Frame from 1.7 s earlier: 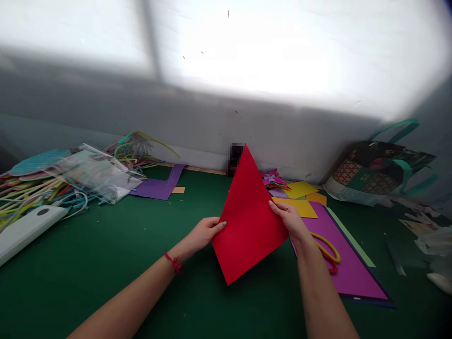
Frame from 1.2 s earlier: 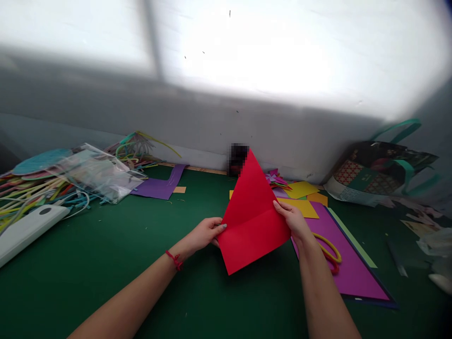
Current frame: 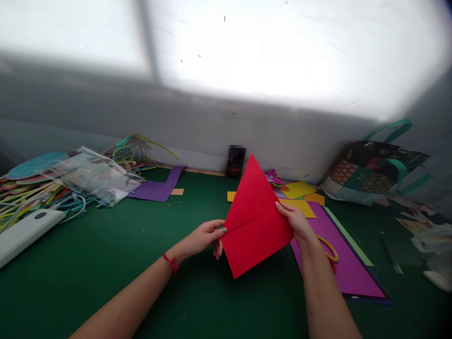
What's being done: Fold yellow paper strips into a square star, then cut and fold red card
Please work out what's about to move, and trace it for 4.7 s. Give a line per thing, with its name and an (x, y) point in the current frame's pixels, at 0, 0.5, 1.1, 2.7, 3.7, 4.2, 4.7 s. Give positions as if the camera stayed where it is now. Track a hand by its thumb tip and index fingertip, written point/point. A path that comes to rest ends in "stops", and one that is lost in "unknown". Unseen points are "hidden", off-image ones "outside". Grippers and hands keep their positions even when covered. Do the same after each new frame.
folded red card: (255, 221) (253, 226) (253, 228) (230, 225) (232, 219) (230, 176) (229, 176)
red and yellow handled scissors: (327, 250) (327, 250) (327, 250) (300, 224) (273, 235) (262, 235) (252, 234)
left hand: (228, 228)/(235, 229) (231, 239)/(224, 279) (233, 253)/(227, 284) (217, 222)/(222, 220) (227, 221)/(227, 216) (226, 194)/(228, 190) (230, 197)/(229, 191)
right hand: (275, 204)/(271, 202) (273, 206)/(269, 204) (272, 207)/(267, 205) (296, 232)/(299, 229) (261, 227)/(263, 239) unknown

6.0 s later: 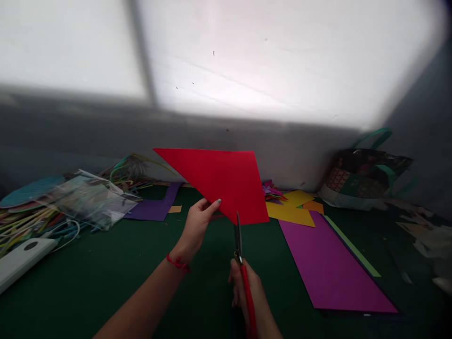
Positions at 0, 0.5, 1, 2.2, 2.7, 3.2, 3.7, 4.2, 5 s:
left hand: (221, 200)/(224, 197) (226, 205)/(228, 202) (236, 214)/(235, 213) stops
right hand: (233, 258)/(231, 276) (235, 254)/(231, 274) (237, 253)/(233, 275) (239, 252)/(232, 275) (240, 256)/(235, 273) (243, 256)/(234, 272) (243, 254)/(234, 273) (242, 254)/(234, 275) (235, 258)/(237, 279)

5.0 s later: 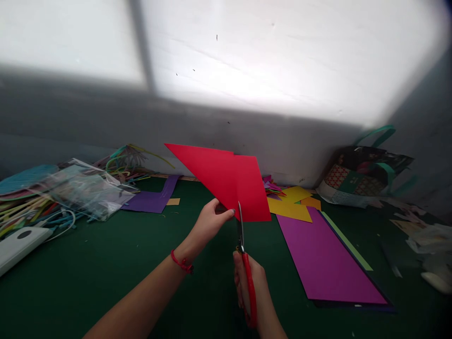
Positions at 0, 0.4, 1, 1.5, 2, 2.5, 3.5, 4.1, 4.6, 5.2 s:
folded red card: (226, 178) (217, 173) (229, 181) (227, 182) (227, 182) (227, 186) (228, 178) (232, 187) stops
red and yellow handled scissors: (243, 252) (239, 253) (245, 254) (246, 255) (245, 254) (244, 255) (251, 250) (255, 251) stops
left hand: (235, 208)/(236, 204) (228, 200)/(228, 211) (238, 208)/(237, 220) (239, 209)/(239, 220) (237, 209)/(238, 220) (238, 209)/(237, 217) (230, 205)/(230, 208) (235, 211)/(235, 214) stops
right hand: (233, 251)/(235, 271) (232, 252)/(233, 272) (239, 248)/(230, 264) (242, 249)/(231, 266) (238, 250)/(233, 270) (234, 251)/(233, 271) (245, 247)/(237, 265) (250, 247)/(240, 263) (242, 246)/(242, 265) (243, 246)/(243, 267)

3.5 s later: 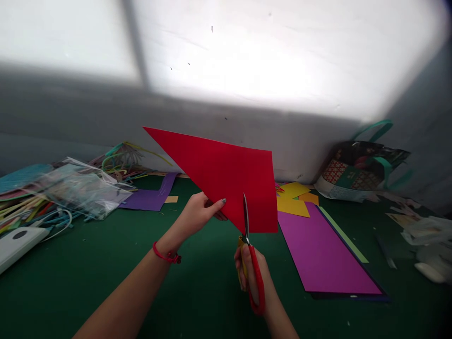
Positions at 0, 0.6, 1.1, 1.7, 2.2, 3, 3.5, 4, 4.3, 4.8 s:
folded red card: (225, 174) (229, 183) (228, 183) (228, 183) (229, 184) (229, 186) (232, 190) (229, 180) stops
left hand: (227, 200)/(227, 203) (233, 207)/(233, 210) (233, 207)/(234, 212) (233, 207)/(234, 211) (234, 208)/(235, 211) (233, 208)/(234, 212) (221, 195)/(219, 211) stops

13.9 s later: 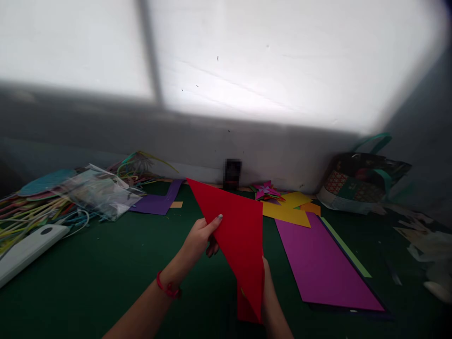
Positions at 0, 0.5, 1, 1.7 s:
folded red card: (237, 231) (213, 228) (215, 225) (227, 239)
red and yellow handled scissors: hidden (283, 230) (289, 232) (290, 239)
left hand: (223, 216)/(220, 238) (206, 231)/(208, 249) (210, 228)/(215, 247) (227, 252)/(230, 274)

